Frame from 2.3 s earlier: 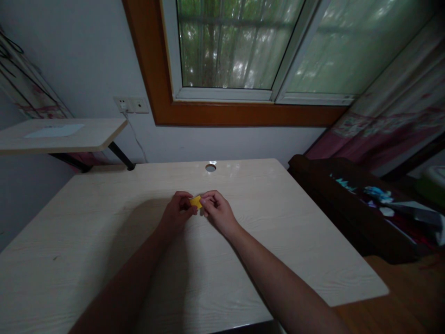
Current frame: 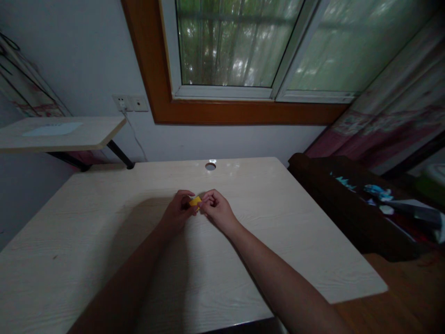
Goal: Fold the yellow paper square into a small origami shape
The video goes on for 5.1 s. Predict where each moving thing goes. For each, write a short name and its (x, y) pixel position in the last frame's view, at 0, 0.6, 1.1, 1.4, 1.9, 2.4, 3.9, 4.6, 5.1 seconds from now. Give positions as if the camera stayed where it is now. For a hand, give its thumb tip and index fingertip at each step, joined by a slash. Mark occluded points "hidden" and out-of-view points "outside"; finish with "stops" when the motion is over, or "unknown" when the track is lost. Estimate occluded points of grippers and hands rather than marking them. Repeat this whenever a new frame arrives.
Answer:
left hand: (197, 208)/(193, 197) (197, 207)/(192, 197) (196, 207)/(191, 195) (195, 207)/(191, 195) (195, 206)/(192, 195) (196, 206)/(191, 193) (196, 205)/(195, 206) stops
right hand: (199, 204)/(204, 201) (202, 202)/(206, 200) (202, 202)/(203, 197) (203, 203)/(204, 197) (202, 202)/(204, 196) (201, 203)/(202, 198) (201, 203)/(203, 194) stops

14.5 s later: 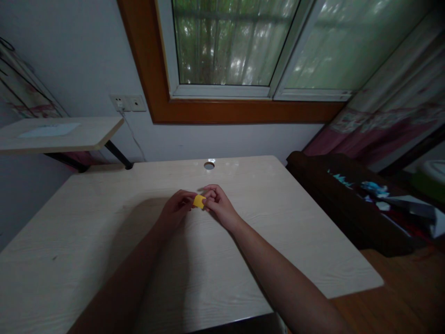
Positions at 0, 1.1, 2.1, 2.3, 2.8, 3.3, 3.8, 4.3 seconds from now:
right hand: (204, 201)/(206, 191) (199, 204)/(198, 201) stops

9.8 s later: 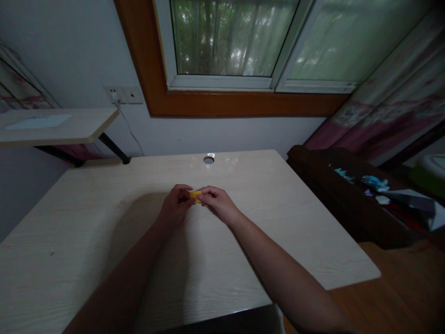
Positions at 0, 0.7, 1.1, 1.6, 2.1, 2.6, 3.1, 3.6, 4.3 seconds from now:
right hand: (199, 197)/(199, 196) (199, 197)/(200, 197) (199, 196)/(198, 196) (199, 197)/(199, 197) (199, 197)/(199, 197) (201, 194)/(199, 197) (204, 190)/(202, 199) (200, 195)/(199, 196) (202, 195)/(199, 196)

